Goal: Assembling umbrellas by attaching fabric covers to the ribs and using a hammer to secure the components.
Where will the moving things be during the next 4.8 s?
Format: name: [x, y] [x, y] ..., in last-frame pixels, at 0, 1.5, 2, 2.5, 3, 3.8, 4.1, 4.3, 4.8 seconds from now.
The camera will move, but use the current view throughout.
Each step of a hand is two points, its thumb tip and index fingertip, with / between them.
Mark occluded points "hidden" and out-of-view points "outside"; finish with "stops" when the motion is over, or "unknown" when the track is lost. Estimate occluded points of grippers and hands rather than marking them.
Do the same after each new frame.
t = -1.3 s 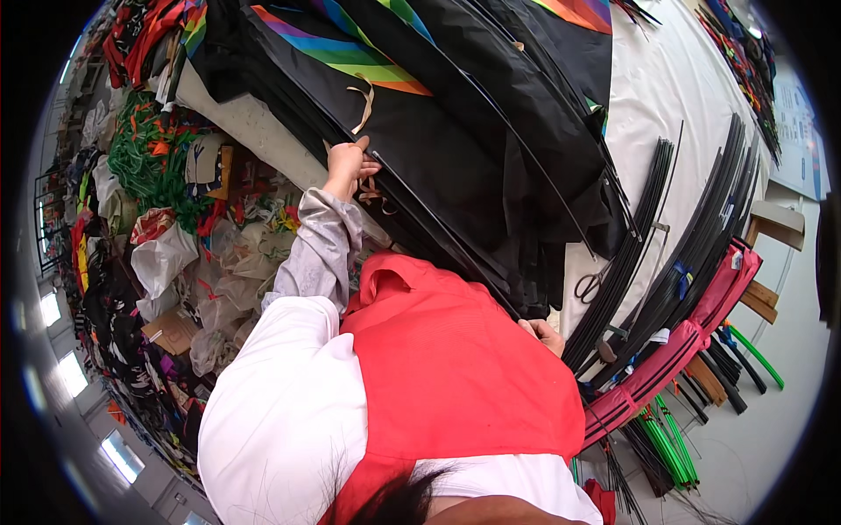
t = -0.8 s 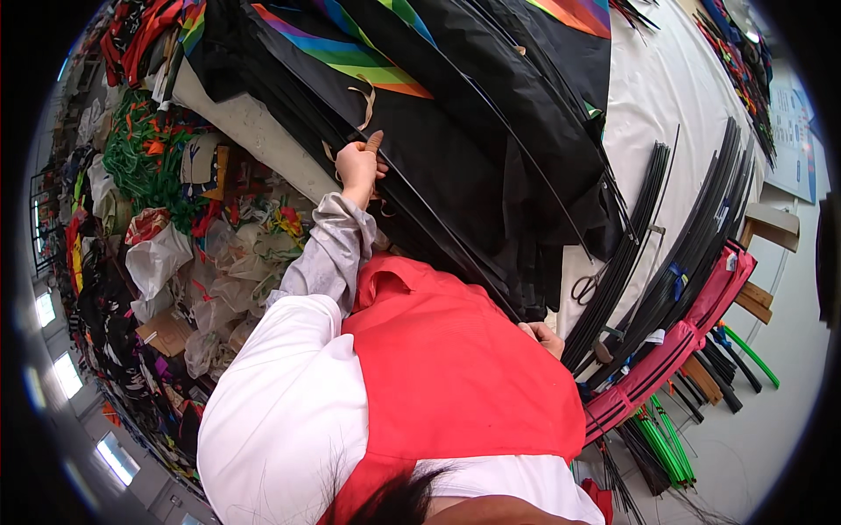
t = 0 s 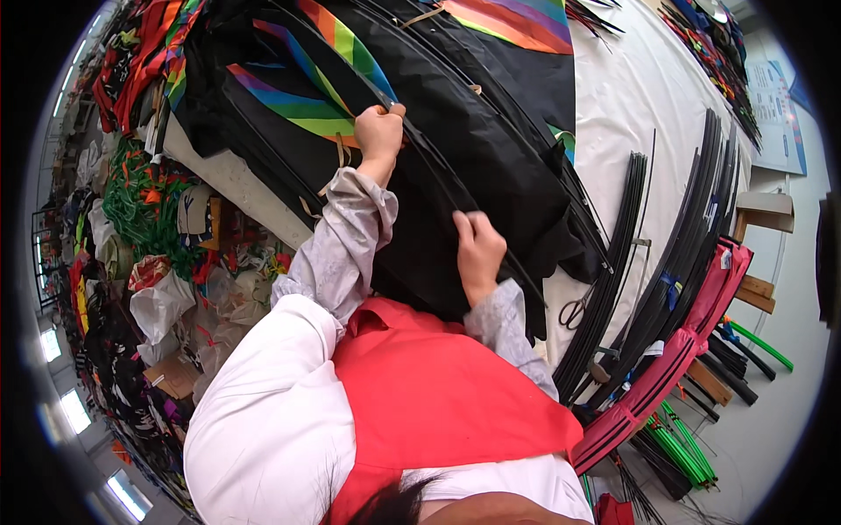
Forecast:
black fabric cover with rainbow stripes: [420, 164] [468, 170] [468, 170] hidden hidden hidden hidden hidden hidden
black fabric cover with rainbow stripes: hidden [383, 207] [385, 206] [403, 200] [427, 152] [471, 158] hidden hidden hidden
thin black rod: hidden [418, 285] [418, 283] [415, 238] [448, 174] hidden hidden hidden hidden
thin black rod: hidden hidden hidden hidden hidden [662, 231] [419, 267] [414, 275] [410, 275]
left hand: [398, 110]/[398, 123] [332, 200]/[336, 211] [334, 191]/[340, 207] [364, 169]/[365, 182] [407, 104]/[401, 116] [309, 213]/[312, 217] [325, 200]/[329, 208] [327, 199]/[331, 210] [336, 190]/[338, 208]
right hand: [461, 219]/[463, 226] [509, 366]/[511, 373] [511, 369]/[513, 376] [455, 283]/[455, 291] [460, 189]/[468, 192] [632, 304]/[633, 302] [501, 341]/[501, 345] [490, 343]/[490, 349] [488, 347]/[489, 354]

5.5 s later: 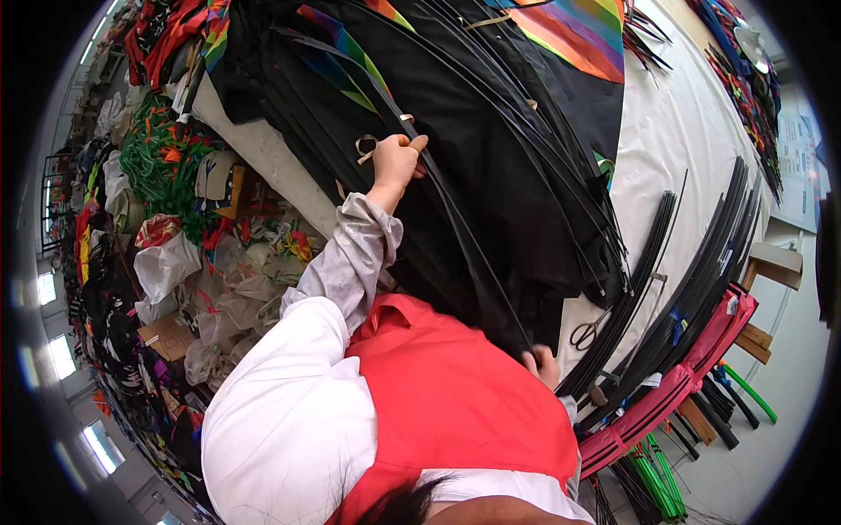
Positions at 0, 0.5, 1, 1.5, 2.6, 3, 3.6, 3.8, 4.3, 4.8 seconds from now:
black fabric cover with rainbow stripes: [440, 177] [493, 150] [514, 177] [514, 177] hidden hidden hidden hidden hidden hidden
black fabric cover with rainbow stripes: hidden hidden [413, 189] [411, 187] [425, 188] [424, 189] [434, 171] [436, 169] [491, 147] [504, 175]
thin black rod: hidden hidden hidden [643, 270] [447, 268] [447, 264] [461, 231] [475, 241] hidden hidden
left hand: [422, 141]/[418, 153] [485, 104]/[472, 108] [348, 165]/[344, 163] [355, 161]/[357, 166] [379, 154]/[378, 171] [379, 152]/[379, 171] [405, 130]/[402, 142] [413, 121]/[412, 133] [472, 118]/[461, 114] [356, 168]/[355, 171]
right hand: [525, 355]/[531, 354] [600, 222]/[614, 214] [594, 322]/[600, 326] [619, 329]/[619, 333] [511, 362]/[510, 366] [515, 362]/[515, 367] [498, 314]/[510, 296] [527, 360]/[526, 363] [629, 299]/[634, 299] [604, 326]/[606, 330]

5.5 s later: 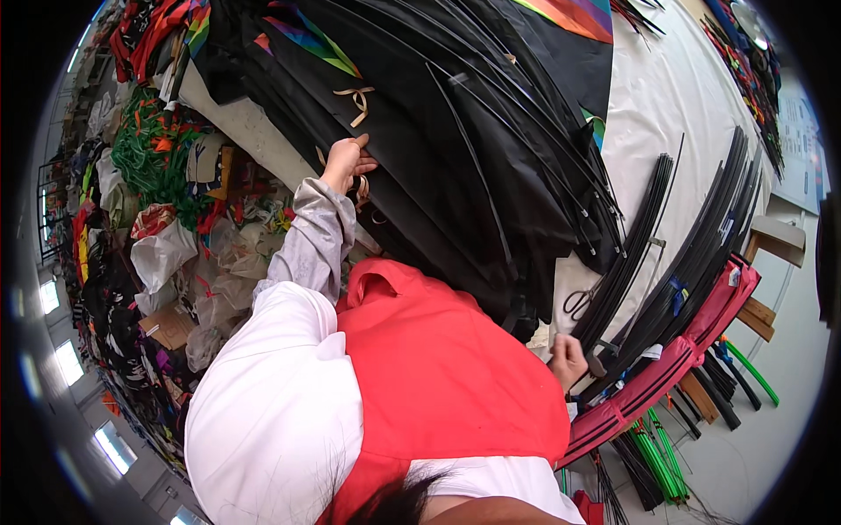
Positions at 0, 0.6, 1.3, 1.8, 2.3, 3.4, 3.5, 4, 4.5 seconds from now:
black fabric cover with rainbow stripes: [407, 157] [416, 159] [416, 158] [426, 148] [473, 111] [487, 162] hidden hidden hidden
black fabric cover with rainbow stripes: hidden hidden hidden hidden [346, 117] [403, 177] [407, 182] [408, 184] [416, 193]
thin black rod: [532, 184] [450, 235] [448, 233] [455, 212] hidden hidden hidden hidden hidden
left hand: [367, 136]/[373, 146] [371, 131]/[373, 144] [378, 126]/[377, 140] [391, 112]/[388, 123] [428, 76]/[423, 88] [366, 184]/[369, 194] [370, 179]/[374, 189] [373, 178]/[377, 190] [388, 171]/[384, 184]
right hand: [561, 339]/[558, 337] [516, 340]/[516, 342] [517, 340]/[515, 344] [506, 312]/[515, 299] [548, 195]/[565, 182] [528, 345]/[527, 345] [517, 348]/[517, 350] [519, 353]/[518, 354] [505, 326]/[503, 331]

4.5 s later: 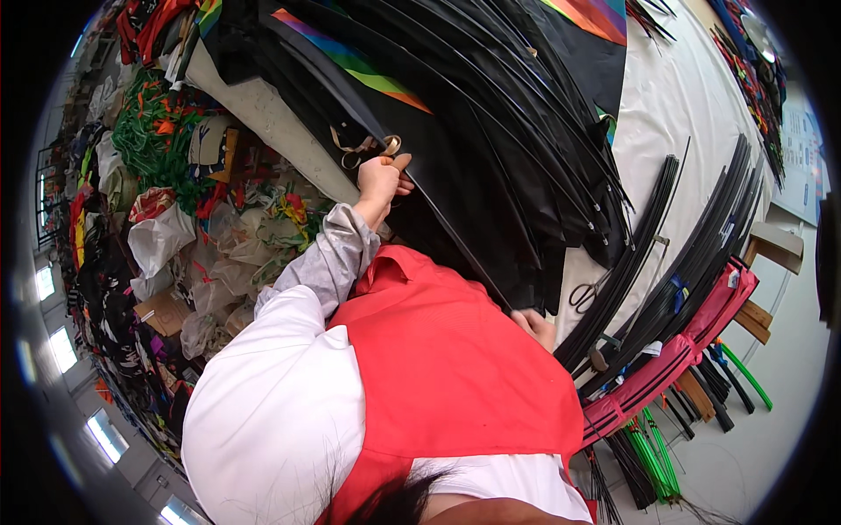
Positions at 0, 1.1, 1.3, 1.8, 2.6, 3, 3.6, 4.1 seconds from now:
black fabric cover with rainbow stripes: [434, 177] [508, 136] stops
black fabric cover with rainbow stripes: hidden [407, 113] [430, 157] [426, 164] [430, 162] [442, 152] [495, 113] [475, 132]
thin black rod: hidden hidden [645, 232] [457, 238] [461, 232] [459, 193] [509, 133] [480, 161]
left hand: [405, 154]/[401, 167] [478, 126]/[478, 101] [377, 121]/[374, 119] [380, 142]/[382, 150] [395, 134]/[392, 146] [418, 115]/[412, 125] [470, 70]/[466, 84] [458, 101]/[452, 113]
right hand: [516, 314]/[515, 320] [595, 287]/[598, 291] [602, 292]/[603, 297] [533, 328]/[531, 331] [531, 330]/[529, 336] [491, 252]/[494, 246] [542, 188]/[544, 200] [487, 177]/[483, 182]

